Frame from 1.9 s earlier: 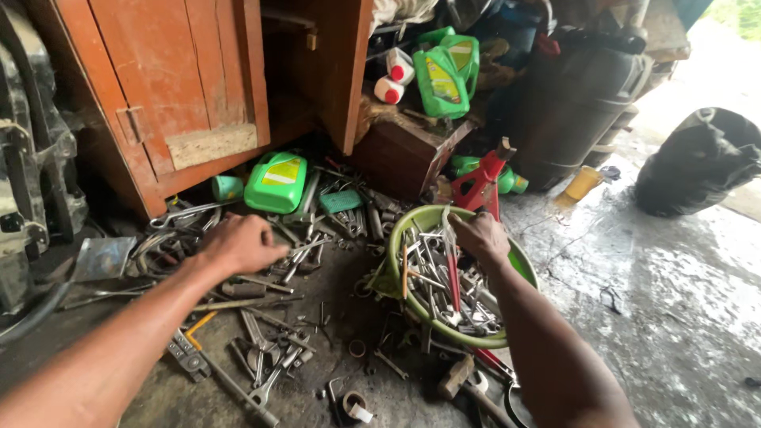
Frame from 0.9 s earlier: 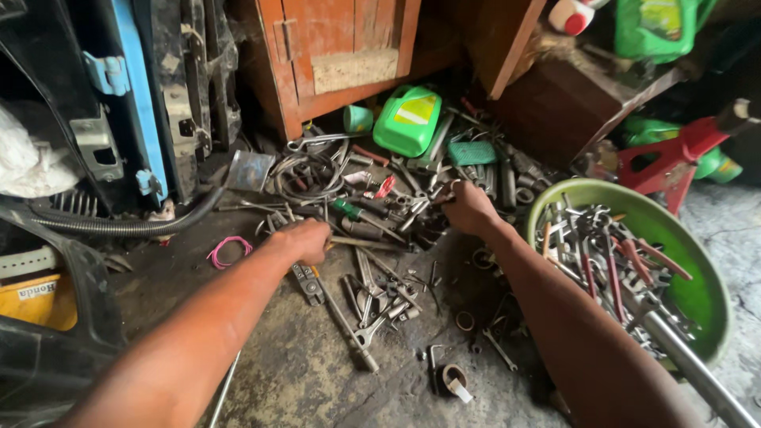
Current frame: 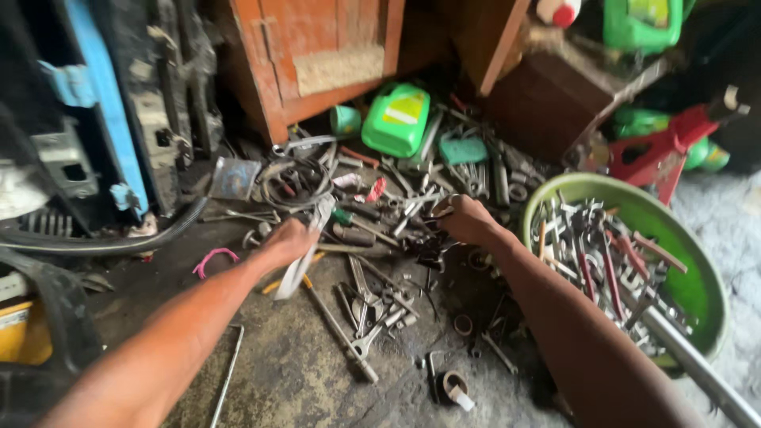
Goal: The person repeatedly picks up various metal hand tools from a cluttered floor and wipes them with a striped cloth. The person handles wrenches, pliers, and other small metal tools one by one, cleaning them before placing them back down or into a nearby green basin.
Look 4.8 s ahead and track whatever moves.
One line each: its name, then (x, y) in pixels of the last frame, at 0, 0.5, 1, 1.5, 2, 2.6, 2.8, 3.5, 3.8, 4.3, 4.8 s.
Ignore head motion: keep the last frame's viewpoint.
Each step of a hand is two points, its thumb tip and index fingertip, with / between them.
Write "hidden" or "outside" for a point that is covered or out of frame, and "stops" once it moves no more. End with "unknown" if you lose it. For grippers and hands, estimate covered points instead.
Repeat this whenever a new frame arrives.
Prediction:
dark striped cloth: (430, 244) (424, 175) (405, 213) (407, 217) (387, 236) (346, 277) (372, 277) (418, 276) (454, 158) (413, 221) (388, 248)
large metal pliers: (309, 238) (360, 177) (405, 179) (406, 169) (386, 141) (324, 129) (333, 127) (333, 136) (368, 160) (402, 195) (411, 179)
left hand: (318, 238)/(308, 247) (356, 180)/(362, 190) (387, 186)/(395, 207) (390, 153)/(375, 192) (373, 130)/(362, 171) (311, 107)/(324, 141) (320, 107)/(338, 141) (364, 111)/(356, 131) (389, 165)/(370, 166) (403, 183)/(398, 194) (400, 191)/(381, 206)
right hand: (442, 224)/(437, 213) (434, 156)/(415, 153) (420, 181)/(408, 177) (424, 157)/(408, 173) (404, 149)/(385, 173) (358, 182)/(351, 208) (370, 183)/(363, 199) (449, 194)/(433, 195) (475, 150)/(447, 150) (409, 190)/(401, 189) (418, 174)/(435, 148)

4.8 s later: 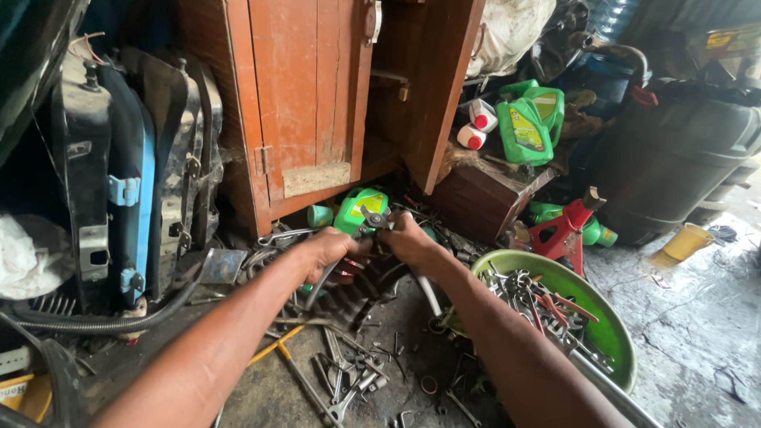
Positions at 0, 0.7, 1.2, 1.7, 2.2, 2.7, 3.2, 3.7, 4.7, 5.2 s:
dark striped cloth: (363, 289) (389, 318) (342, 306) (362, 235) (402, 276) (433, 256) (354, 245) (416, 233) (385, 230) (415, 240)
large metal pliers: (375, 238) (342, 216) (315, 228) (348, 241) (370, 248) (374, 250) (346, 274) (368, 252) (367, 241) (375, 245)
left hand: (368, 245)/(357, 256) (324, 206)/(325, 228) (318, 218)/(323, 221) (371, 262)/(363, 256) (378, 280)/(367, 271) (368, 290)/(364, 275) (372, 270)/(373, 268) (351, 273)/(342, 271) (344, 258)/(338, 252) (347, 261)/(340, 254)
right hand: (379, 235)/(389, 220) (383, 252)/(394, 249) (348, 274)/(331, 234) (363, 226)/(362, 225) (374, 232)/(373, 228) (426, 208)/(433, 204) (354, 252)/(347, 242) (419, 209)/(411, 212) (394, 226)/(395, 222) (404, 230)/(403, 217)

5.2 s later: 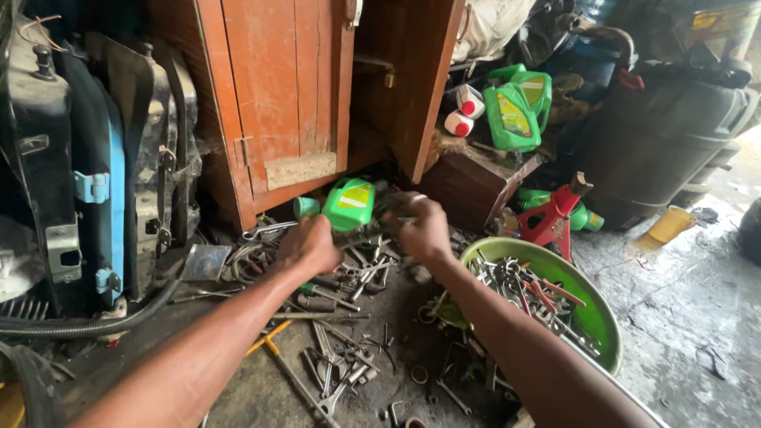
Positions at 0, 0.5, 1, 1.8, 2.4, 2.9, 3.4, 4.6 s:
dark striped cloth: (398, 232) (427, 280) (392, 300) (430, 295) (395, 301) (400, 306) (396, 305) (368, 293)
large metal pliers: (357, 238) (370, 243) (434, 261) (544, 293) stops
left hand: (329, 255)/(321, 248) (343, 265)/(338, 262) (397, 261)/(399, 248) (314, 294)/(319, 286) (316, 327)/(324, 325) (316, 336)/(327, 336) (312, 351)/(326, 341) (324, 250)/(323, 251)
right hand: (387, 222)/(385, 208) (405, 218)/(413, 222) (393, 239)/(388, 253) (421, 274)/(420, 256) (381, 284)/(390, 274) (391, 296)/(396, 286) (385, 294)/(389, 283) (345, 271)/(353, 265)

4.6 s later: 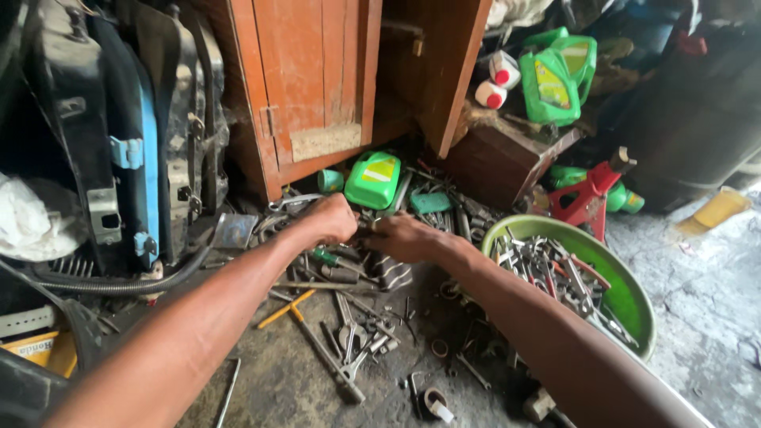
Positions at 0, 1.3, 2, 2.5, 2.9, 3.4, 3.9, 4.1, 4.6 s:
dark striped cloth: (390, 267) (396, 231) (439, 233) (384, 211) (425, 205) (398, 191) (444, 219) (375, 221) (396, 225)
L-shaped hex key: (360, 229) (354, 211) (334, 168) (368, 187) (366, 179) (363, 190) (378, 189) (371, 190) (374, 206)
left hand: (347, 223)/(345, 224) (347, 204)/(358, 218) (334, 193)/(340, 190) (355, 202)/(361, 209) (354, 203)/(361, 207) (360, 202)/(360, 209) (359, 203)/(363, 210) (359, 199)/(361, 201) (359, 217)/(371, 218)
right hand: (367, 245)/(375, 239) (388, 189)/(376, 209) (421, 184)/(422, 209) (386, 168)/(391, 189) (410, 175)/(421, 192) (419, 186)/(413, 193) (437, 193)/(432, 184) (390, 187)/(387, 169) (409, 181)/(407, 186)

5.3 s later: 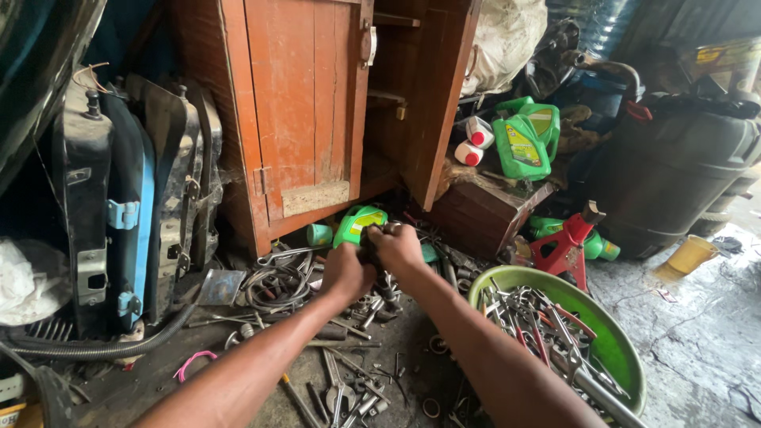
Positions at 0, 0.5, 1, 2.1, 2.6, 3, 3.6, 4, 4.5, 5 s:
dark striped cloth: (378, 256) (398, 270) (415, 309) (370, 292) (507, 335) (383, 312) (473, 319) (386, 295) (300, 332) (309, 335)
L-shaped hex key: (364, 244) (374, 258) (364, 256) (357, 257) hidden hidden hidden hidden hidden hidden
left hand: (370, 269)/(372, 271) (367, 266)/(368, 267) (360, 265)/(374, 255) (346, 258)/(355, 267) (283, 259)/(288, 261) (354, 289)/(361, 299) (369, 314)/(363, 311) (365, 279)/(359, 292) (315, 314)/(312, 312) (313, 315)/(311, 317)
right hand: (374, 228)/(373, 240) (386, 224)/(395, 250) (378, 277)/(380, 276) (365, 264)/(367, 251) (448, 293)/(460, 290) (379, 298)/(390, 298) (475, 275)/(478, 272) (384, 286)/(395, 282) (362, 368)/(361, 358) (343, 379)/(352, 371)

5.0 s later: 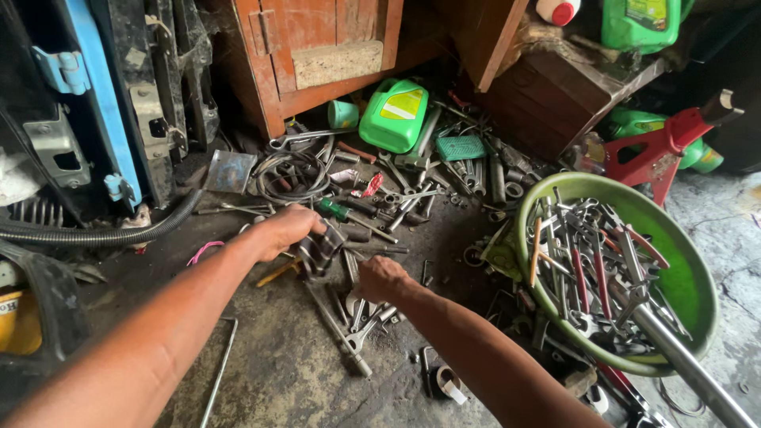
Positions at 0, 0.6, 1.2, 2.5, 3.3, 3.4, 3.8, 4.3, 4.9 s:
dark striped cloth: (319, 250) (384, 230) (396, 214) (362, 190) (324, 260) (361, 268) (435, 220) (372, 246) (396, 229)
small open-end wrench: (356, 291) (371, 191) (409, 190) (443, 166) (453, 161) (440, 170) (380, 120) (359, 122) (375, 134)
left hand: (323, 228)/(322, 228) (362, 212)/(364, 208) (379, 211)/(388, 189) (376, 176)/(366, 175) (359, 246)/(381, 218) (390, 233)/(395, 226) (392, 151)/(401, 180) (365, 138)/(377, 171) (375, 139)/(371, 174)
right hand: (358, 294)/(370, 285) (384, 203)/(386, 187) (415, 188)/(435, 167) (460, 141)/(480, 118) (491, 133)/(500, 117) (471, 136)/(475, 122) (409, 160)/(413, 164) (389, 205)/(394, 179) (407, 189)/(408, 160)

